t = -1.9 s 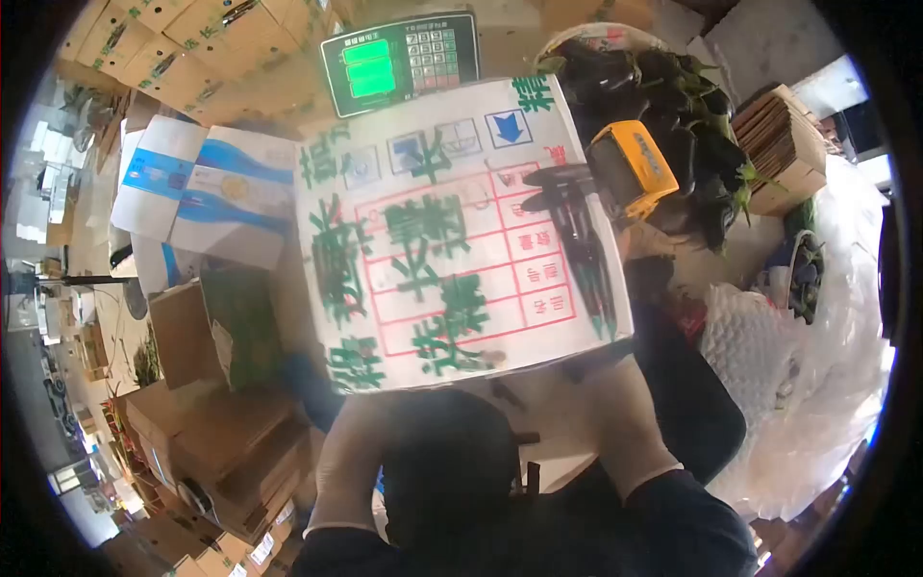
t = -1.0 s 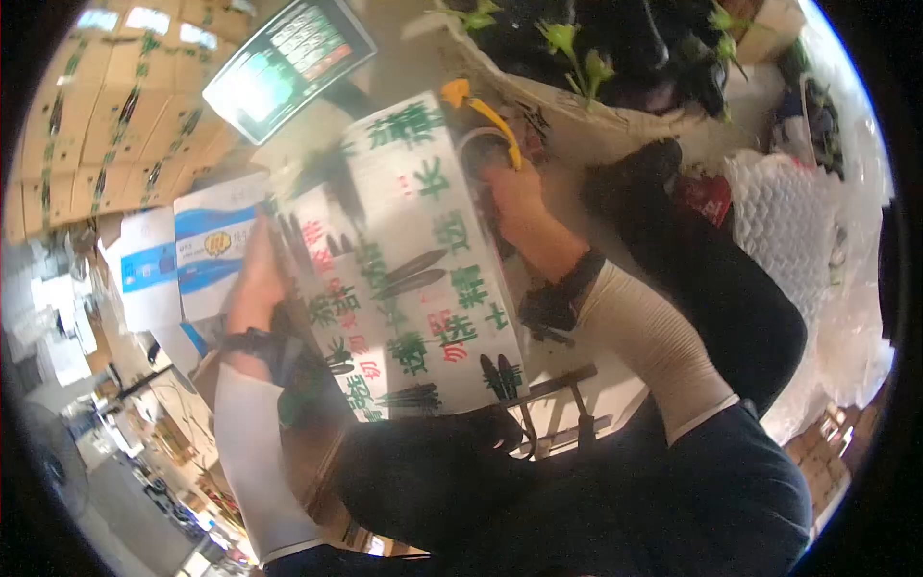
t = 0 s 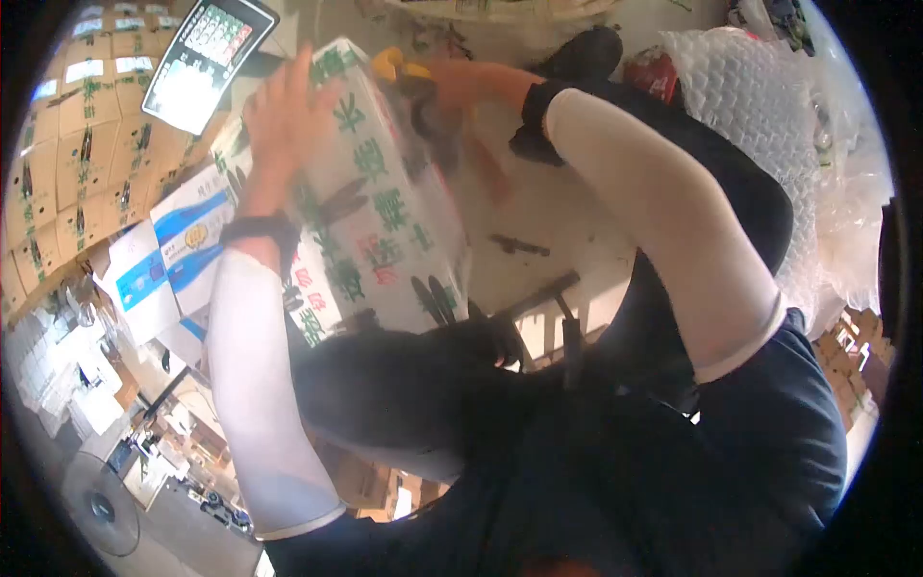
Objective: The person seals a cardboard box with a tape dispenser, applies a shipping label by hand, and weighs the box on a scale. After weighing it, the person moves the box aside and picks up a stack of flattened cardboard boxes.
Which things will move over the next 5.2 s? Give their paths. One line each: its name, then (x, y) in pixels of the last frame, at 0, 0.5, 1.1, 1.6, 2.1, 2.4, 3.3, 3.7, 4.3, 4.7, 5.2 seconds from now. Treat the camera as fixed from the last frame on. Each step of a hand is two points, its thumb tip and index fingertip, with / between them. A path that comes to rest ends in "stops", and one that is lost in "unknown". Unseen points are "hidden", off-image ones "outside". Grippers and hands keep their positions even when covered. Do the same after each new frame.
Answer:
white cardboard box with green and red print: (353, 209) (354, 202) (355, 194) (359, 192) (358, 192) (364, 190) (353, 194) (357, 204) (300, 168) stops
yellow tape dispenser: (407, 75) (409, 60) (409, 65) (409, 48) (389, 53) (384, 57) (466, 165) (511, 78) (665, 64) (666, 442) (492, 493)
nearly empty white tape roll: (437, 115) (444, 91) (454, 101) (460, 58) (450, 38) (465, 62) (507, 140) (595, 112) (702, 239) (662, 450) (488, 474)
right hand: (436, 104)/(401, 71) (438, 90)/(406, 60) (455, 93)/(414, 69) (451, 64)/(405, 54) (484, 62)/(440, 54) (487, 70)/(447, 63) (478, 140)/(455, 151) (580, 106)/(528, 88) (663, 220)/(592, 131) (680, 460)/(624, 394) (502, 527)/(492, 427)

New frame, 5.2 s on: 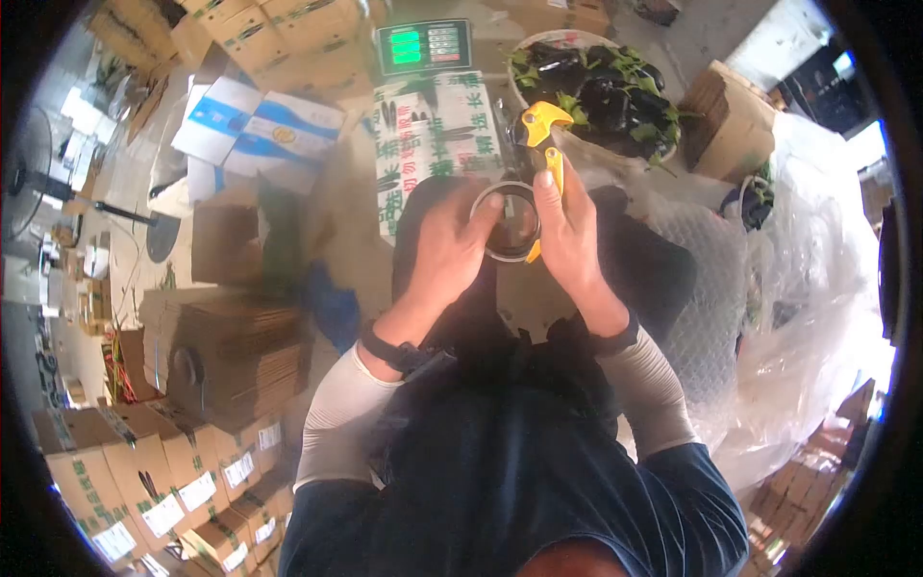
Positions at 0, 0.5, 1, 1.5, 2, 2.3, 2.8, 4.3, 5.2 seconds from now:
yellow tape dispenser: (545, 151) (409, 172) (444, 128) (427, 132) (427, 132) (427, 132) (427, 132) (427, 132) (434, 128)
nearly empty white tape roll: (506, 221) (406, 250) (313, 279) (343, 226) (339, 212) (371, 219) (402, 213) outside hidden
left hand: (496, 205)/(489, 184) (383, 242)/(376, 213) (298, 264)/(304, 239) (340, 243)/(347, 227) (347, 234)/(287, 209) (296, 218)/(302, 216) (404, 224)/(403, 193) (318, 351)/(312, 318) (313, 200)/(302, 179)
right hand: (537, 177)/(544, 154) (420, 200)/(430, 142) (431, 128)/(454, 127) (354, 257)/(357, 206) (393, 228)/(347, 183) (403, 238)/(377, 186) (378, 223)/(385, 180) (377, 33)/(382, 22) (452, 136)/(469, 137)

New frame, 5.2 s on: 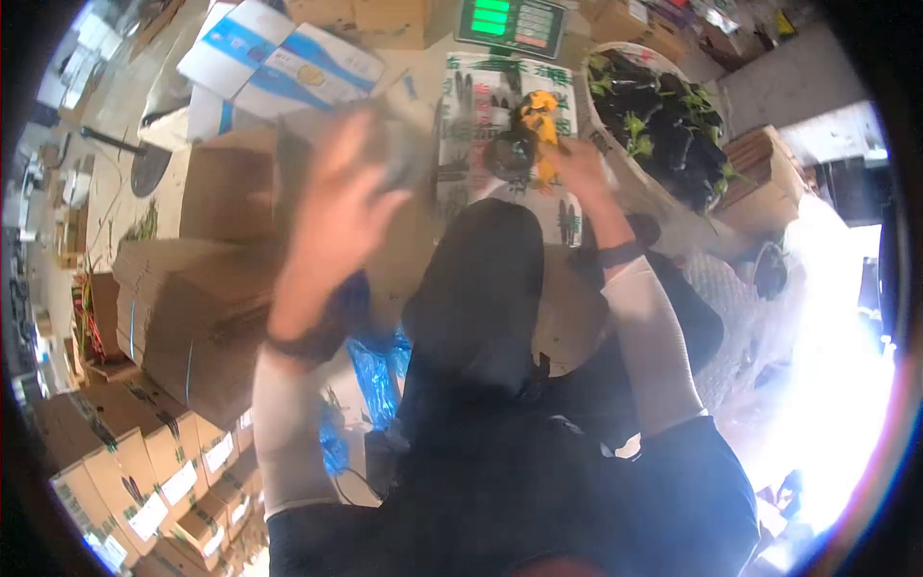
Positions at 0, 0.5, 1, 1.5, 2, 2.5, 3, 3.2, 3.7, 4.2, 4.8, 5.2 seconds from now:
yellow tape dispenser: (537, 133) (553, 129) (548, 119) (611, 119) (670, 228) (653, 233) (641, 264) (642, 271) (649, 271) (644, 261) (639, 255) (575, 301)
full dark green tape roll: (378, 151) (523, 146) (519, 143) (554, 140) (583, 231) (572, 197) (569, 236) (568, 241) (573, 240) (568, 227) (599, 234) (561, 249)
left hand: (388, 197)/(381, 166) (502, 176)/(510, 149) (511, 131)/(502, 141) (525, 119)/(524, 126) (572, 184)/(554, 186) (554, 182)/(529, 146) (546, 292)/(532, 252) (527, 282)/(523, 263) (535, 274)/(533, 256) (504, 227)/(504, 218) (587, 310)/(563, 218) (582, 304)/(567, 254)
right hand: (545, 144)/(555, 146) (557, 143)/(552, 157) (538, 137)/(545, 151) (602, 120)/(580, 117) (650, 211)/(608, 153) (635, 203)/(612, 166) (632, 223)/(601, 184) (632, 229)/(604, 187) (627, 236)/(612, 202) (631, 232)/(612, 206) (650, 226)/(618, 193) (610, 237)/(602, 200)

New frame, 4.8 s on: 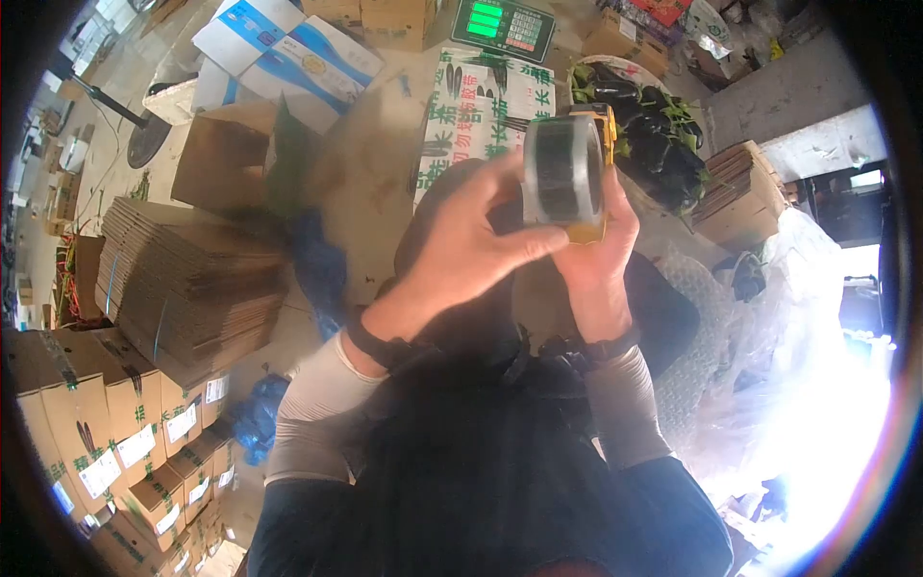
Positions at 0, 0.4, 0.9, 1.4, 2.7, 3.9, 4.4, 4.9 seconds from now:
yellow tape dispenser: (594, 166) (528, 173) (505, 170) (503, 172) (482, 220) (488, 229) (506, 245) (512, 295)
full dark green tape roll: (562, 170) (525, 170) (500, 177) (501, 186) (479, 257) (436, 263) (450, 292) (436, 308)
left hand: (553, 234)/(529, 151) (546, 220)/(532, 179) (510, 229)/(502, 173) (506, 241)/(501, 190) (477, 314)/(485, 258) (441, 288)/(442, 247) (442, 334)/(433, 294) (435, 331)/(440, 299)
right hand: (612, 170)/(581, 142) (574, 179)/(569, 153) (552, 219)/(542, 173) (543, 219)/(537, 195) (488, 194)/(492, 183) (463, 149)/(463, 150) (522, 126)/(509, 135) (489, 252)/(451, 249)

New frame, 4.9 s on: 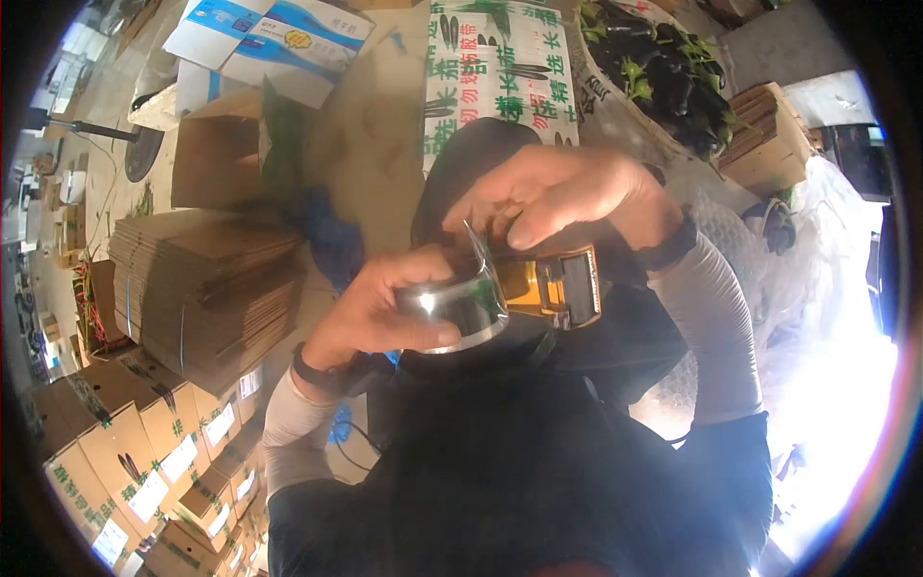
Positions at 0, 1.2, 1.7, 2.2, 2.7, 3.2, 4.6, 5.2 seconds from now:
yellow tape dispenser: (541, 286) (500, 196) (500, 185) (488, 143) (492, 187) (479, 177) (533, 200) (573, 226)
full dark green tape roll: (454, 307) (477, 258) (477, 260) (481, 232) (472, 270) (461, 271) (543, 283) (583, 309)
left hand: (456, 336)/(459, 294) (479, 293)/(467, 259) (484, 284)/(470, 255) (485, 268)/(453, 251) (478, 258)/(447, 281) (491, 192)/(481, 151) (553, 141)/(552, 126) (550, 220)/(543, 209)
right hand: (511, 242)/(466, 237) (504, 176)/(518, 166) (517, 193)/(529, 181) (519, 145)/(544, 134) (508, 146)/(520, 137) (497, 148)/(514, 144) (541, 284)/(493, 246) (582, 301)/(557, 262)

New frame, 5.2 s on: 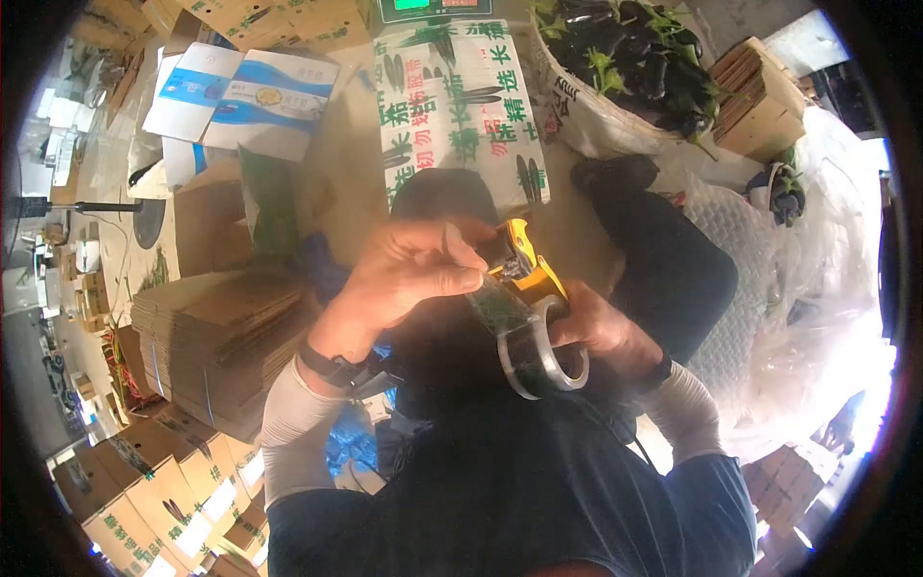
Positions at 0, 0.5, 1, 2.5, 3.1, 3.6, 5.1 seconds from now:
yellow tape dispenser: (526, 267) (559, 280) (587, 258) (635, 142) (576, 112) (546, 80) (525, 63)
full dark green tape roll: (544, 351) (569, 350) (595, 322) (624, 191) (576, 147) (545, 113) (524, 94)
left hand: (476, 284)/(469, 273) (554, 255)/(550, 251) (597, 220)/(593, 210) (624, 99)/(624, 101) (566, 79)/(565, 82) (515, 53)/(513, 56) (485, 45)/(479, 45)
right hand: (540, 344)/(515, 305) (568, 345)/(544, 308) (599, 316)/(578, 274) (633, 189)/(629, 151) (579, 142)/(581, 114) (553, 108)/(549, 88) (534, 86)/(524, 75)

